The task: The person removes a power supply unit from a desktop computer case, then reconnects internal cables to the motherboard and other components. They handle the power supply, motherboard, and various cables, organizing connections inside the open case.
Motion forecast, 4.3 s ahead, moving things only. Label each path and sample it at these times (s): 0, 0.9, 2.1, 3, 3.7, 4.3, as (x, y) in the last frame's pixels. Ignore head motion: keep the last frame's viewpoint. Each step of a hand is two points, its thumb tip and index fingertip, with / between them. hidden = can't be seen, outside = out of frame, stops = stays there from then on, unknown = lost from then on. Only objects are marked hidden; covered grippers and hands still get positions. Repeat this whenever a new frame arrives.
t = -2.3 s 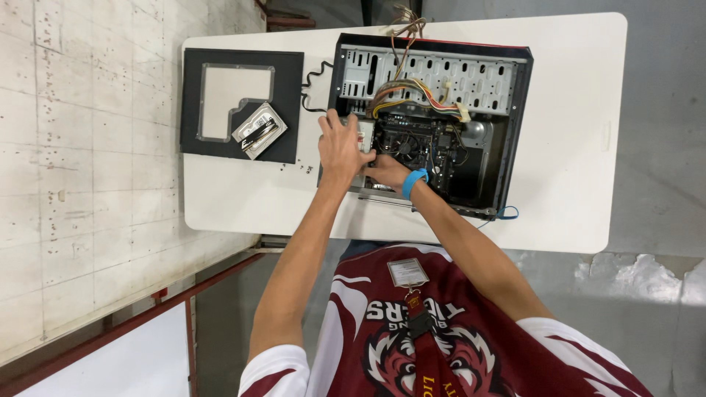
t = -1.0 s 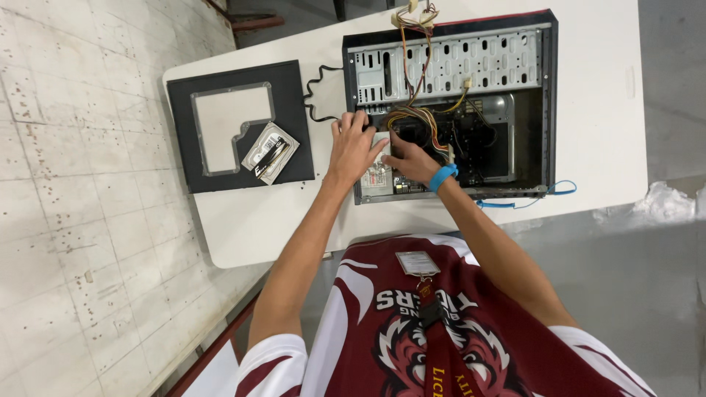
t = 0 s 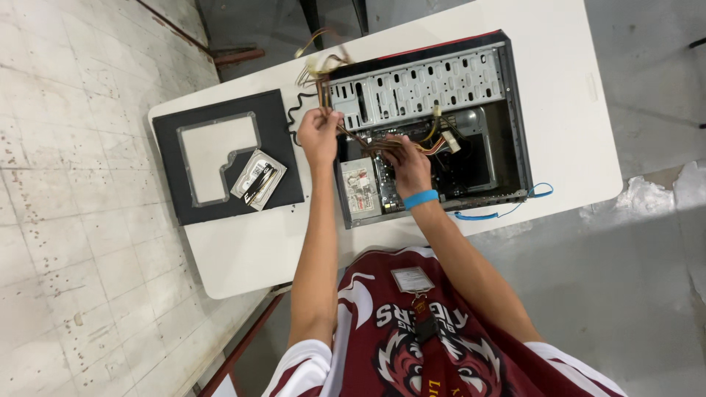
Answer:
thick 24-pin motherboard power cable: (404, 148) (417, 152) (428, 136) (416, 134) (425, 122) (414, 126)
yellow and black CPU power cable: (431, 130) (384, 130) (404, 143) (393, 144) (398, 139) (396, 156)
peripheral power cable bundle with white connectors: (323, 73) (305, 111) stops
left hand: (338, 107)/(332, 105) (411, 153)/(395, 130) (413, 153)/(427, 130) (419, 154)/(415, 145) (438, 151)/(439, 158) (421, 189)/(417, 193)
right hand: (403, 135)/(391, 135) (380, 154)/(378, 153) (436, 139)/(426, 134) (426, 160)/(435, 165) (451, 142)/(451, 134) (422, 130)/(425, 128)

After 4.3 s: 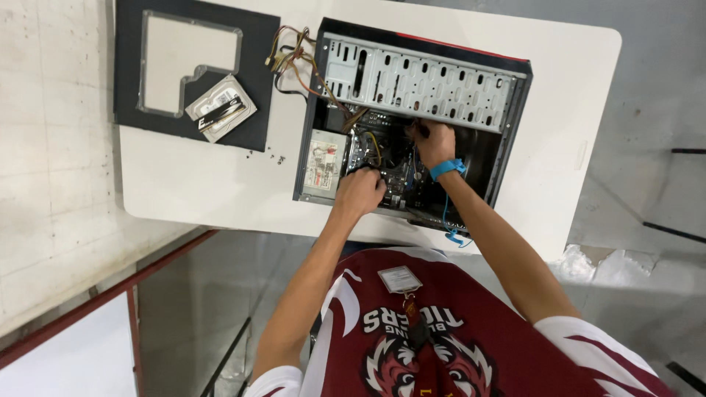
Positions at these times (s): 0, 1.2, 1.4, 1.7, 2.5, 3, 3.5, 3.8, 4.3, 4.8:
yellow and black CPU power cable: (375, 144) (380, 145) (380, 143) (381, 144) (382, 142) (382, 141) (380, 139) (379, 139) (380, 139) (393, 149)
left hand: (386, 189)/(381, 190) (390, 185)/(390, 188) (389, 184)/(389, 186) (390, 185)/(389, 188) (390, 186)/(389, 187) (392, 184)/(388, 185) (393, 184)/(387, 185) (392, 183)/(388, 184) (385, 170)/(381, 157) (392, 195)/(389, 185)
right hand: (411, 130)/(415, 129) (399, 132)/(414, 129) (398, 122)/(409, 114) (395, 130)/(409, 122) (404, 125)/(413, 108) (397, 120)/(412, 115) (396, 124)/(408, 119) (397, 119)/(415, 110) (388, 192)/(387, 189) (392, 185)/(394, 181)

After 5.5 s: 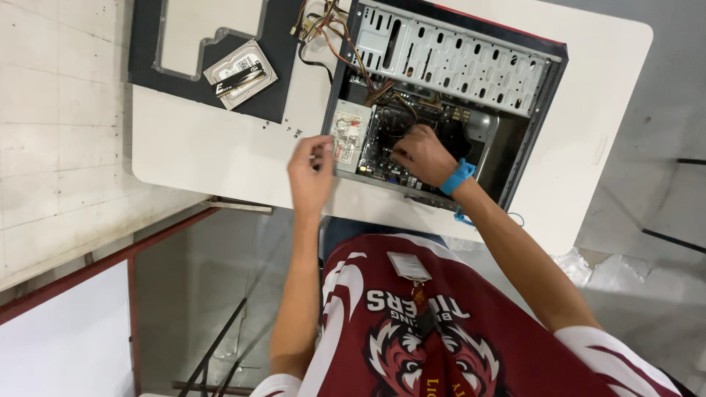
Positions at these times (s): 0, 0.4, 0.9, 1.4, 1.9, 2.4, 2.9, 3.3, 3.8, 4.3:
yellow and black CPU power cable: (411, 112) (407, 115) (409, 117) (407, 118) (407, 120) (404, 118) (395, 124) stops
peripheral power cable bundle with white connectors: (321, 22) (321, 22) (321, 22) (321, 22) (321, 22) (321, 22) (326, 16) (348, 70) (379, 96) (382, 98)
left hand: (330, 153)/(333, 144) (324, 165)/(316, 149) (321, 163)/(315, 149) (323, 163)/(316, 149) (322, 163)/(315, 148) (326, 164)/(315, 148) (355, 33)/(349, 22) (384, 127)/(388, 113) (367, 138)/(366, 133) (365, 119)/(359, 115)
right hand: (389, 159)/(393, 156) (372, 166)/(375, 160) (376, 164)/(378, 162) (369, 162)/(373, 162) (367, 162)/(373, 163) (365, 159)/(371, 162) (391, 171)/(386, 171) (373, 95)/(377, 79) (412, 117)/(404, 120) (389, 137)/(380, 128)

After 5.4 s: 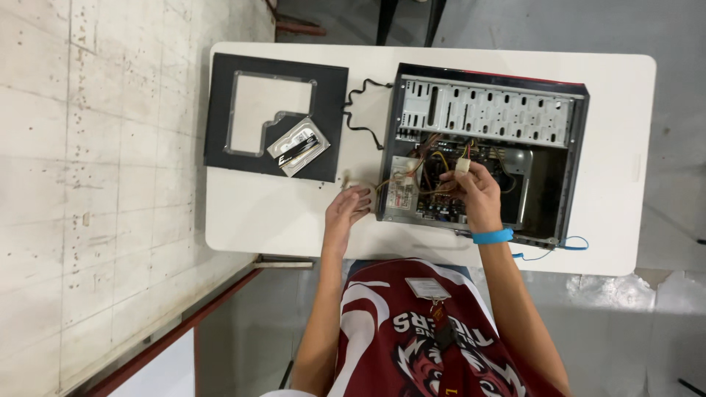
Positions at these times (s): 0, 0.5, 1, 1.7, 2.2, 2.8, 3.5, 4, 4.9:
peripheral power cable bundle with white connectors: (441, 168) (431, 151) (455, 168) (452, 148) (383, 102) stops
black RAM stick: (299, 150) (304, 147) (306, 144) (302, 145) (305, 151) (467, 202) (508, 169) (496, 164) (463, 158)
left hand: (360, 197)/(362, 193) (309, 162)/(290, 142) (318, 169)/(287, 127) (305, 154)/(296, 137) (307, 162)/(300, 157) (452, 213)/(462, 204) (465, 183)/(457, 163) (462, 192)/(463, 174) (460, 205)/(461, 187)
right hand: (462, 179)/(458, 169) (450, 187)/(453, 169) (455, 192)/(458, 180) (456, 146)/(473, 133) (487, 123)/(481, 119) (489, 158)/(487, 168) (517, 176)/(514, 173) (505, 176)/(503, 170) (467, 170)/(458, 166)

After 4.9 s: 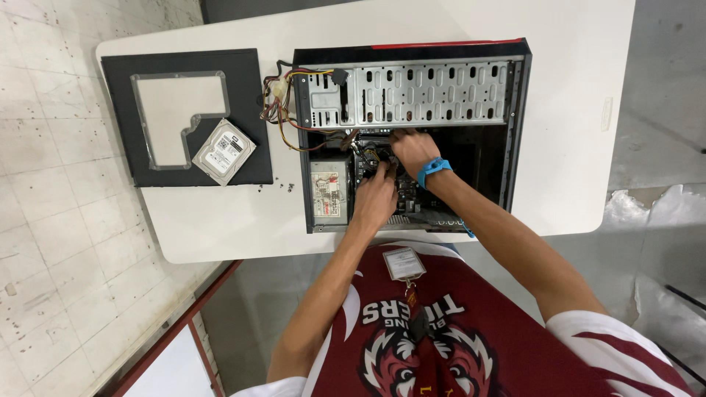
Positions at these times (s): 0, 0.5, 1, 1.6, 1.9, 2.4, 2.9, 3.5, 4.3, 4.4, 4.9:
black RAM stick: (395, 139) (394, 138) (392, 139) (392, 139) (390, 141) (395, 137) (411, 134) stops
left hand: (396, 194)/(397, 172) (395, 194)/(396, 174) (396, 195)/(395, 178) (396, 196)/(396, 178) (383, 156)/(391, 141) (382, 146)/(385, 152) (381, 146)/(387, 148) (381, 149)/(387, 151) (384, 147)/(391, 148) stops
right hand: (402, 151)/(392, 148) (402, 149)/(391, 147) (399, 149)/(388, 145) (401, 148)/(390, 145) (400, 151)/(396, 156) (402, 152)/(396, 154) (431, 141)/(424, 142) (415, 141)/(412, 137) (418, 147)/(411, 140) (416, 143)/(407, 134) (410, 138)/(403, 133)

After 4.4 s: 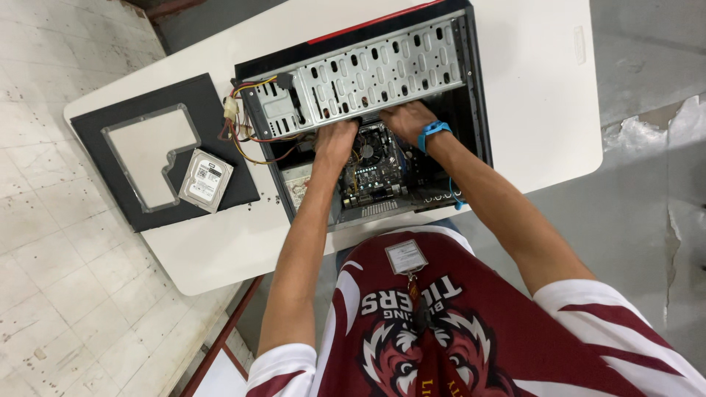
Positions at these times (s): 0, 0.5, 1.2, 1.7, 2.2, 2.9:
black RAM stick: (371, 118) (369, 117) (364, 117) (361, 116) (349, 122) (349, 122)
left hand: (351, 134)/(359, 133) (351, 130)/(357, 134) (350, 141)/(356, 137) (351, 141)/(355, 136) (246, 206)/(248, 195) (234, 201)/(181, 182)
right hand: (381, 122)/(369, 115) (371, 118)/(364, 115) (372, 131)/(371, 125) (373, 124)/(374, 122) (396, 140)/(394, 136) (427, 229)/(418, 224)

